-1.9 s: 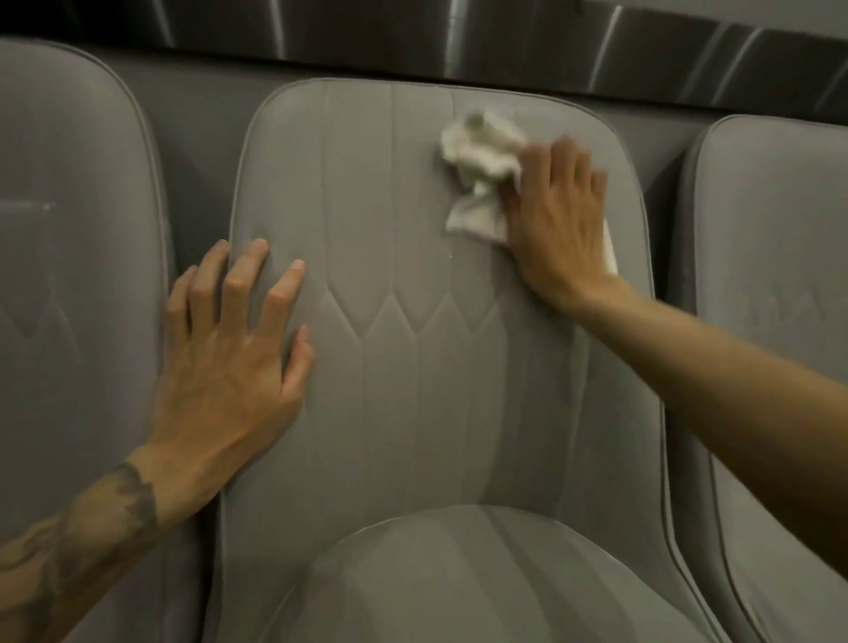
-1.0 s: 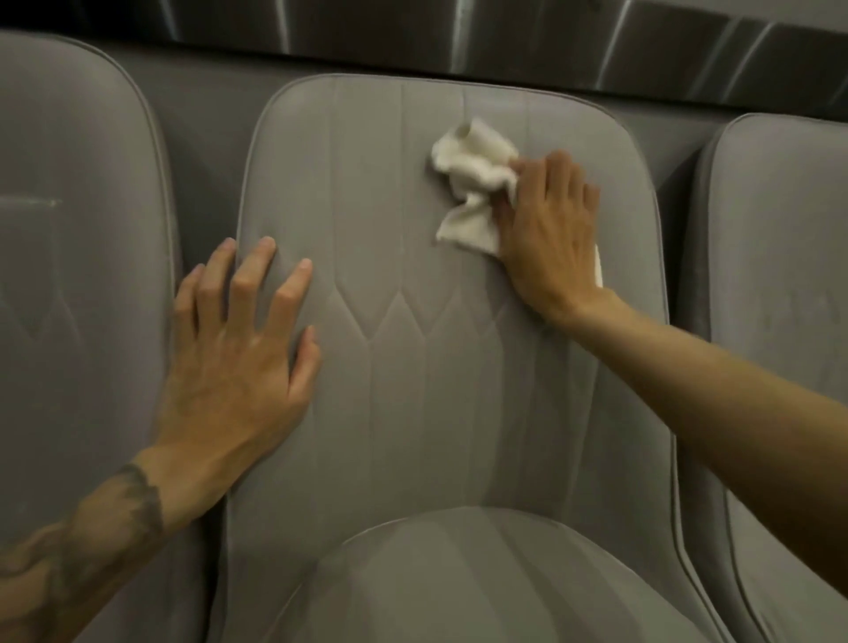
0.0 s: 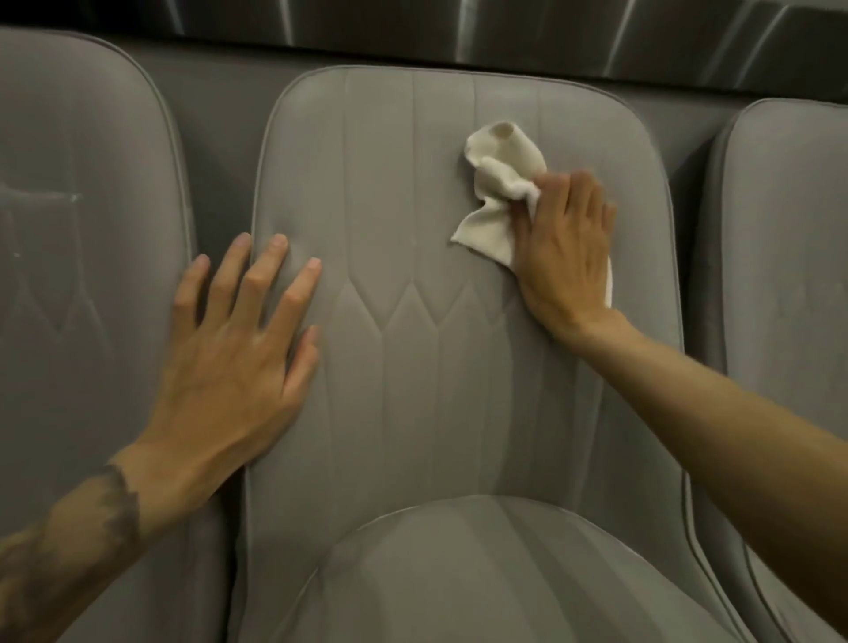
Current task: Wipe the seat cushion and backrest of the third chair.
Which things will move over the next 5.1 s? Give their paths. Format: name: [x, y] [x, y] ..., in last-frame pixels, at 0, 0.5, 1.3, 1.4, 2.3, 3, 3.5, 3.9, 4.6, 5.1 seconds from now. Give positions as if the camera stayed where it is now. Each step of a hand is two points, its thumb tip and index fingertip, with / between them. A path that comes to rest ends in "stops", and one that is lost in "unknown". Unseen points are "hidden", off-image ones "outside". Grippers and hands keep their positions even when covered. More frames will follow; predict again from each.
white cleaning cloth: [511, 203] [511, 161] [451, 460] [443, 422] [426, 182] [390, 316] [398, 406] [401, 468] [382, 282] [326, 160]
left hand: [303, 325]/[298, 257] [283, 347]/[279, 274] stops
right hand: [526, 199]/[545, 194] [532, 153]/[549, 146] [458, 448]/[453, 435] [458, 412]/[454, 396] [437, 172]/[458, 164] [400, 310]/[414, 291] [404, 398]/[408, 378] [400, 453]/[405, 436] [389, 272]/[413, 271] [333, 142]/[360, 133]

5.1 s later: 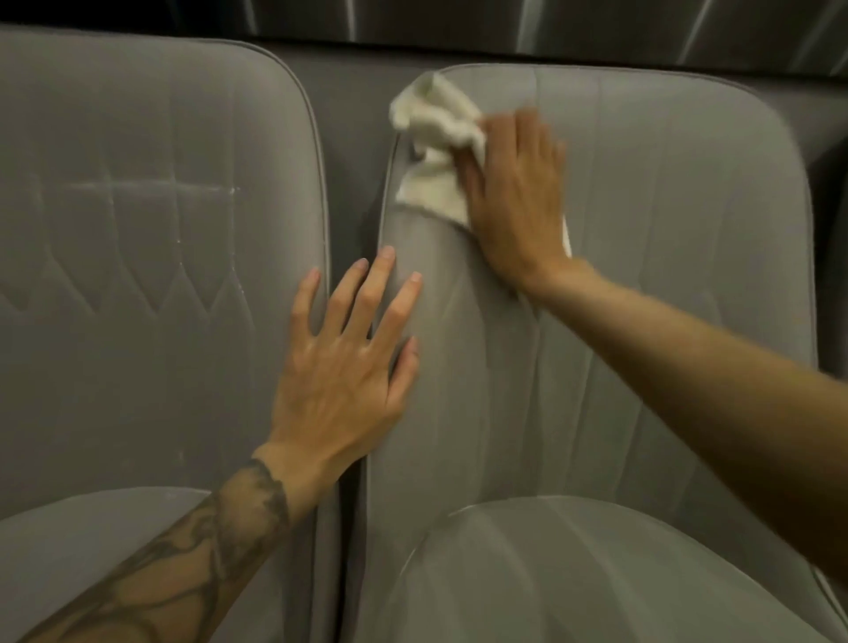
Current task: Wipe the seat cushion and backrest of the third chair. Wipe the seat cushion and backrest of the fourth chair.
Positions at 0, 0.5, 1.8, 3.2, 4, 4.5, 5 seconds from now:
white cleaning cloth: [450, 156] [401, 160] [375, 383] [397, 602] outside [230, 626] [184, 619]
left hand: [404, 334]/[402, 271] [379, 340]/[374, 297] [325, 416]/[321, 364] [290, 638]/[295, 539] outside/[297, 538] outside outside
right hand: [464, 139]/[484, 131] [406, 137]/[426, 126] [393, 383]/[409, 371] [395, 575]/[416, 576] outside [237, 607]/[267, 600] [180, 599]/[224, 600]

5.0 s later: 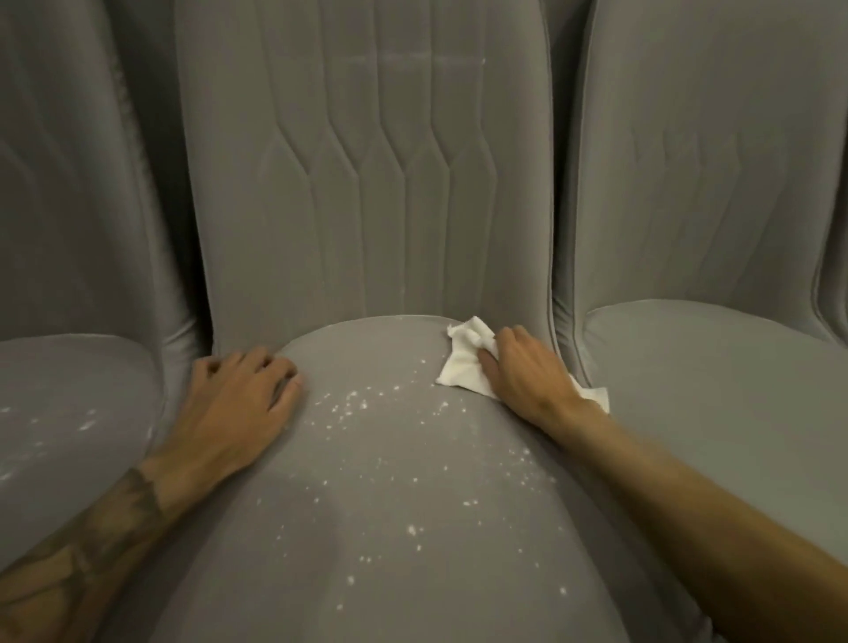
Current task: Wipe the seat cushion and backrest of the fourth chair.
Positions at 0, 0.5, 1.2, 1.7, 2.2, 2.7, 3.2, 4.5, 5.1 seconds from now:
white cleaning cloth: [480, 361] [439, 361] [463, 351] [451, 347] [454, 362] [435, 384] [471, 373] [505, 397] [498, 477]
left hand: [295, 377]/[293, 383] [290, 388]/[293, 380] [279, 391]/[288, 384] stops
right hand: [482, 346]/[497, 351] [439, 348]/[450, 348] [467, 341]/[481, 342] [452, 337]/[467, 340] [458, 343]/[460, 314] [436, 366]/[433, 359] [468, 342]/[466, 334] [475, 361]/[478, 355] [461, 430]/[458, 419]

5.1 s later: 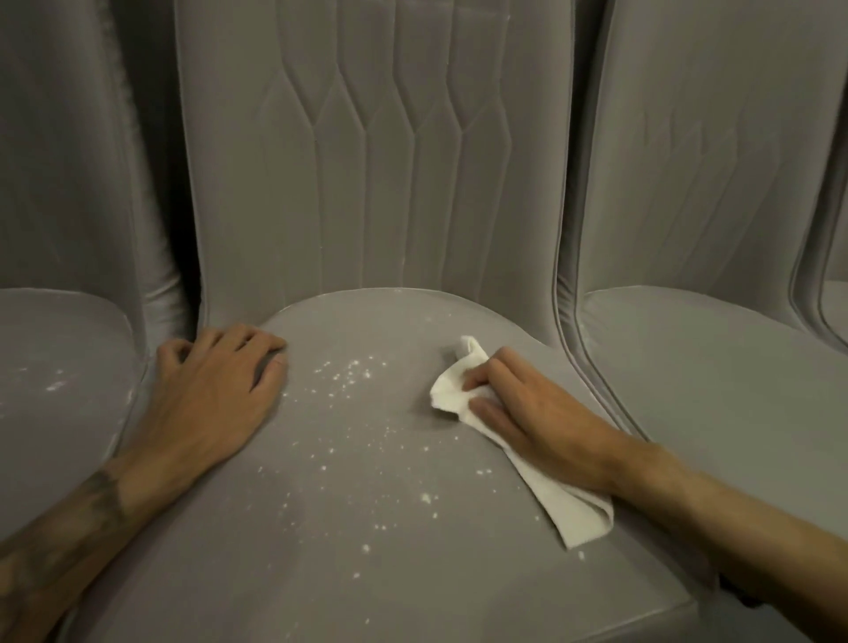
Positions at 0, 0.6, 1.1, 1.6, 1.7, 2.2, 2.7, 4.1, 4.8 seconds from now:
white cleaning cloth: [510, 448] [483, 364] [432, 354] [410, 391] [422, 409] [470, 384] [439, 360] [478, 449] [588, 474]
left hand: [275, 354]/[282, 349] [267, 351]/[278, 349] [234, 369]/[234, 370] [234, 371]/[237, 369] [233, 371]/[236, 370] stops
right hand: [473, 400]/[468, 390] [467, 319]/[473, 310] [420, 312]/[423, 307] [386, 346]/[386, 341] [390, 363]/[389, 355] [442, 338]/[442, 332] [422, 311]/[426, 310] [445, 394]/[440, 385] [560, 409]/[556, 401]

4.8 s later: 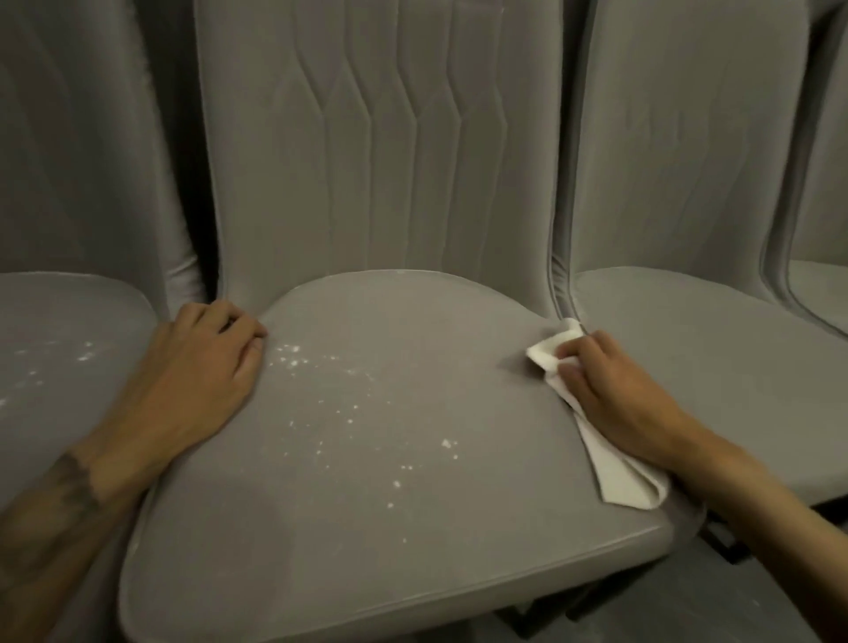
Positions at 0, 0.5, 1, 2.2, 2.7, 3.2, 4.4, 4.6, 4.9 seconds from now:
white cleaning cloth: [588, 424] [535, 488] [460, 484] [408, 446] [407, 423] [419, 389] [367, 390] [390, 340] [360, 380]
left hand: [257, 340]/[252, 344] [260, 342]/[255, 345] [237, 374]/[246, 355] [234, 376]/[244, 358] [233, 378]/[244, 358] [234, 379]/[246, 363] [228, 378]/[243, 357] stops
right hand: [561, 368]/[556, 362] [504, 417]/[499, 412] [430, 415]/[429, 416] [368, 383]/[368, 381] [364, 373]/[363, 365] [384, 347]/[381, 336] [325, 343]/[324, 338] [362, 298]/[365, 293] [316, 338]/[314, 333]

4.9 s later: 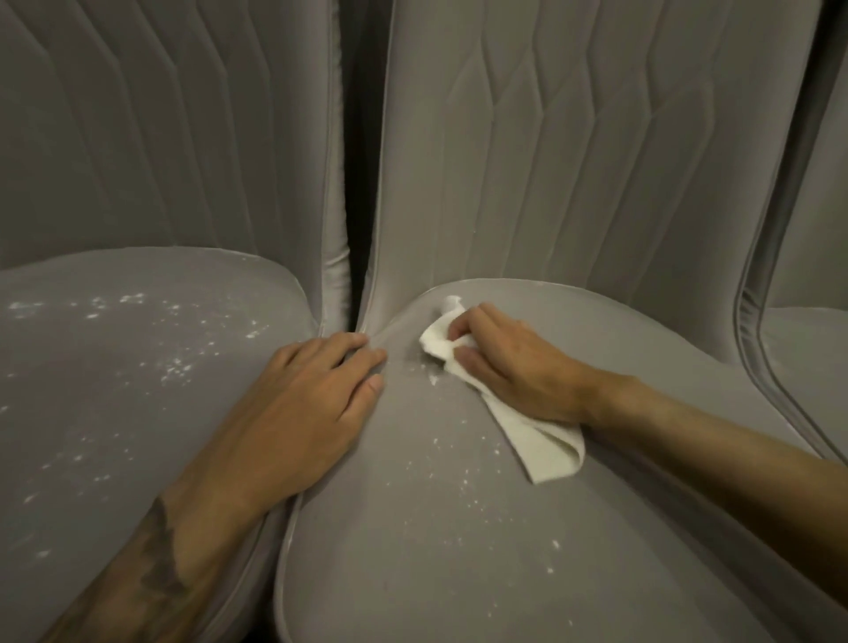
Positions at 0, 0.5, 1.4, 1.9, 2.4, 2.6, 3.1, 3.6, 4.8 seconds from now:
white cleaning cloth: [498, 402] [486, 358] [433, 374] [422, 426] [426, 499] [441, 406] [510, 472] [507, 521] [553, 578]
left hand: [371, 380]/[382, 358] [371, 379]/[383, 358] [314, 377]/[332, 374] [312, 388]/[332, 378] [330, 382]/[340, 366] [310, 379]/[339, 357] [336, 373]/[340, 368] [330, 394]/[338, 368] [325, 393]/[331, 367]
right hand: [458, 348]/[454, 343] [451, 312]/[453, 309] [399, 323]/[401, 321] [373, 368]/[374, 364] [339, 435]/[344, 425] [399, 348]/[398, 344] [463, 402]/[464, 399] [456, 438]/[456, 436] [509, 471]/[509, 470]

